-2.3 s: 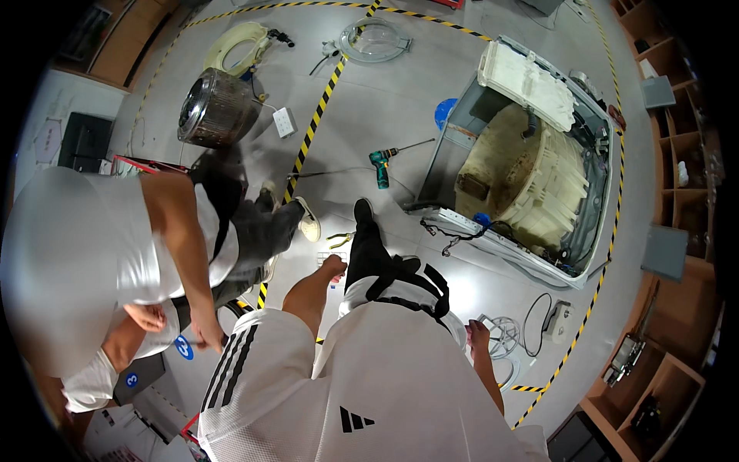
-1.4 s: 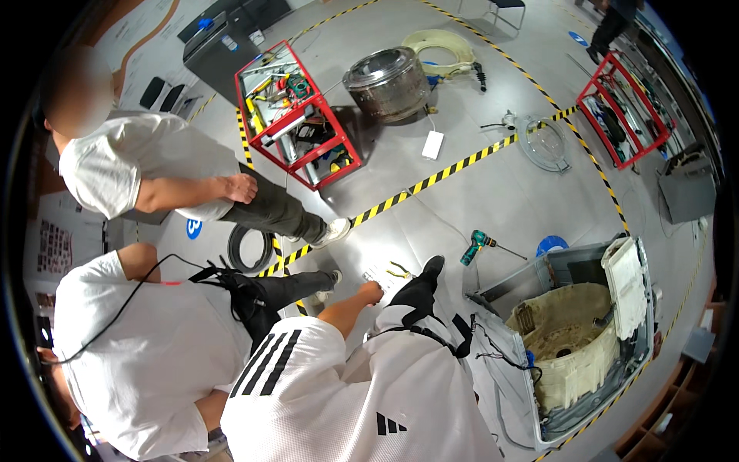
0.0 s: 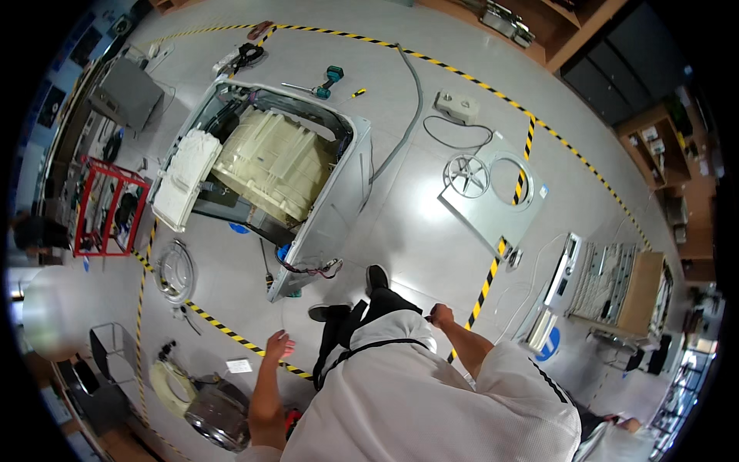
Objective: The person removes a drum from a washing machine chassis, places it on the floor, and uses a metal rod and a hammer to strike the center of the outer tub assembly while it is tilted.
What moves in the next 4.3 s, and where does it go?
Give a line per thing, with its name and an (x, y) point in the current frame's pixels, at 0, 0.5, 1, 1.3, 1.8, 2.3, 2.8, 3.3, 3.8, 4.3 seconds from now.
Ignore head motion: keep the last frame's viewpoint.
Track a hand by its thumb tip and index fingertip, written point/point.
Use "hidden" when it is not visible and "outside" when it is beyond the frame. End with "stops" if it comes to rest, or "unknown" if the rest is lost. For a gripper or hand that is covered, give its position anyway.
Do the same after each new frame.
left hand: (287, 336)/(284, 330) (309, 340)/(309, 338) (400, 286)/(393, 259) (407, 277)/(406, 254) (358, 274)/(379, 267) (292, 288)/(282, 274) (305, 289)/(283, 273) (299, 255)/(282, 251) (288, 249)/(275, 251) (290, 252)/(281, 251)
right hand: (425, 318)/(430, 317) (425, 304)/(429, 313) (409, 254)/(399, 255) (428, 257)/(397, 249) (438, 284)/(445, 269) (469, 275)/(466, 275) (442, 228)/(441, 226) (412, 119)/(410, 123) (295, 98)/(300, 93) (310, 93)/(320, 84)

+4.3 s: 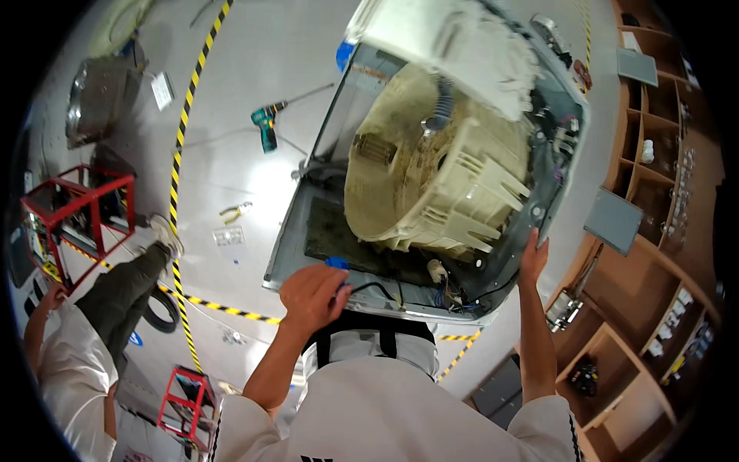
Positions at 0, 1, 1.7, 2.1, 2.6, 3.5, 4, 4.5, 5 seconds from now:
left hand: (344, 282)/(344, 274) (346, 318)/(342, 309) (343, 325)/(338, 314) (341, 320)/(339, 302) (346, 307)/(342, 299) (292, 335)/(281, 322) (278, 349)/(288, 354) (218, 331)/(227, 328) (158, 294)/(169, 292)
right hand: (536, 230)/(540, 233) (544, 242)/(547, 240) (543, 244)/(547, 240) (542, 245)/(547, 243) (540, 244)/(547, 241) (538, 199)/(555, 195) (513, 163)/(546, 135) (142, 80)/(144, 52) (110, 111)/(112, 102)

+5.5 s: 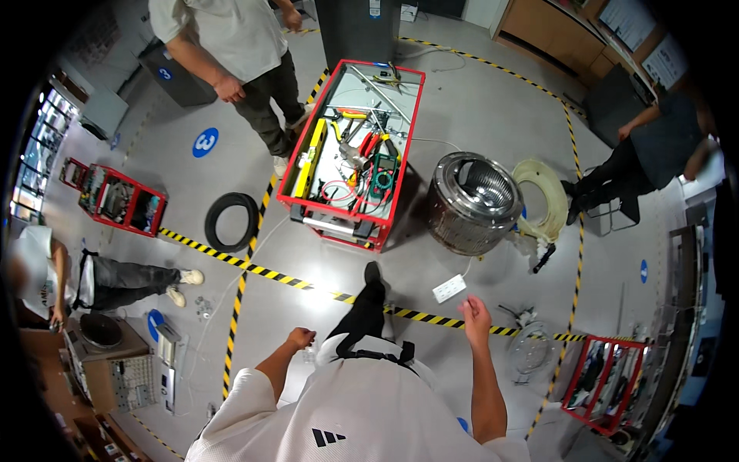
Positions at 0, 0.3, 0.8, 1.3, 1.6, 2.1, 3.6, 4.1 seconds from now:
long steel rod: (379, 95) (379, 95) (378, 91) (382, 92) (389, 77) (386, 168) (373, 257) (361, 259)
left hand: (315, 332)/(314, 338) (328, 294)/(331, 300) (355, 357)/(359, 363) (380, 327)/(385, 331) (366, 306)/(370, 309) (401, 193)/(392, 168) (382, 262)/(385, 271) (368, 252)/(374, 265)
right hand: (465, 305)/(468, 297) (451, 185)/(453, 178) (406, 123)/(406, 118) (402, 110)/(403, 108) (408, 86)/(404, 88) (435, 186)/(427, 193) (374, 153)/(367, 150) (375, 157)/(366, 150)

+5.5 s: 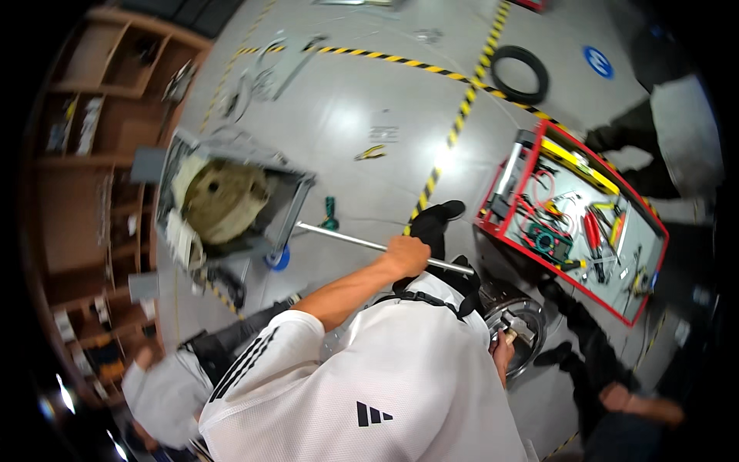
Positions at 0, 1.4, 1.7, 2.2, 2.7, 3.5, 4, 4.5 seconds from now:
long steel rod: (386, 248) (298, 366) (285, 355) (235, 291) (239, 243) (255, 214) (237, 208) (234, 204)
steel hammer with wooden handle: (515, 330) (438, 302) (413, 280) (359, 252) (296, 251) (299, 241) (306, 242) (309, 240)
left hand: (417, 262)/(415, 259) (305, 356)/(307, 361) (289, 345)/(291, 350) (236, 282)/(242, 294) (244, 240)/(243, 248) (263, 212)/(256, 217) (245, 205)/(238, 209) (241, 202)/(233, 206)
right hand: (501, 330)/(501, 339) (423, 315)/(426, 319) (398, 297)/(401, 301) (347, 261)/(351, 266) (288, 254)/(291, 261) (297, 250)/(300, 252) (304, 249)/(307, 253) (306, 245)/(310, 249)

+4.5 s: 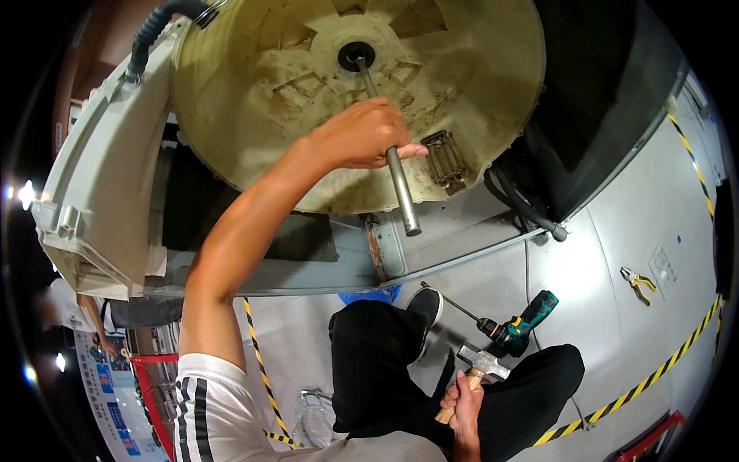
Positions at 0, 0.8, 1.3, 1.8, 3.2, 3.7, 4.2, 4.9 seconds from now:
long steel rod: (388, 144) (327, 70) (326, 82) (365, 111) (372, 81) (372, 85) (376, 95) (355, 92)
steel hammer with wooden handle: (478, 371) (479, 364) (480, 363) (483, 357) (466, 231) (426, 159) (431, 193) (425, 227)
left hand: (416, 156)/(381, 148) (366, 56)/(340, 75) (369, 69)/(341, 80) (385, 88)/(364, 105) (391, 62)/(373, 83) (388, 66)/(372, 85) (396, 65)/(380, 84) (376, 64)/(362, 85)
right hand: (461, 372)/(461, 387) (462, 366)/(461, 381) (463, 364)/(462, 380) (466, 360)/(467, 374) (420, 246)/(421, 241) (396, 194)/(403, 183) (401, 203)/(406, 194) (386, 229)/(391, 216)

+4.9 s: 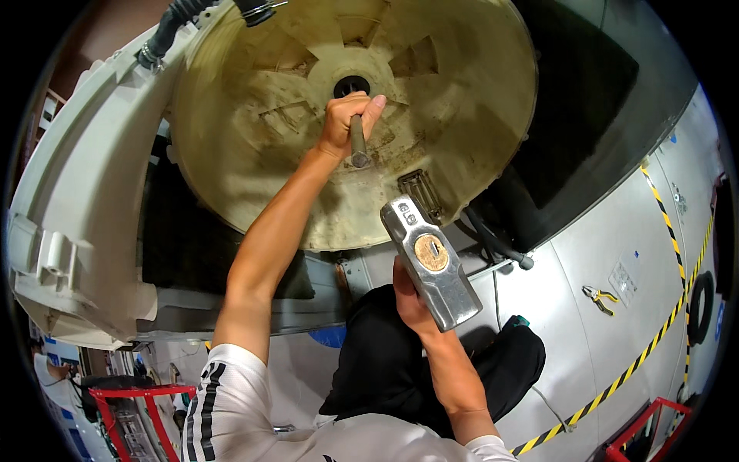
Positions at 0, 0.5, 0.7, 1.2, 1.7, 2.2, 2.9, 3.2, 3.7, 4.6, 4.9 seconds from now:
long steel rod: (357, 127) (349, 117) (366, 133) (363, 152) (356, 158) (350, 153) (390, 148) (386, 146) (389, 138) (381, 149) (374, 148)
steel hammer with wooden handle: (428, 264) (407, 207) (427, 226) (404, 266) (381, 277) (388, 269) (416, 273) (436, 270) (477, 290) (443, 250) (446, 252)
left hand: (383, 101)/(364, 121) (378, 95)/(359, 116) (389, 110)/(368, 127) (388, 131)/(371, 139) (385, 158)/(368, 158) (374, 155)/(355, 159) (409, 136)/(381, 142) (408, 136)/(380, 141) (410, 126)/(381, 133) (403, 141)/(380, 146) (401, 133)/(382, 139)
right hand: (389, 267)/(397, 255) (384, 231)/(392, 215) (396, 235)/(396, 224) (383, 261)/(395, 258) (368, 279)/(382, 273) (370, 277)/(386, 266) (393, 271)/(400, 267) (415, 266)/(415, 260) (432, 262)/(431, 263) (413, 255)/(413, 250) (411, 259)/(411, 255)

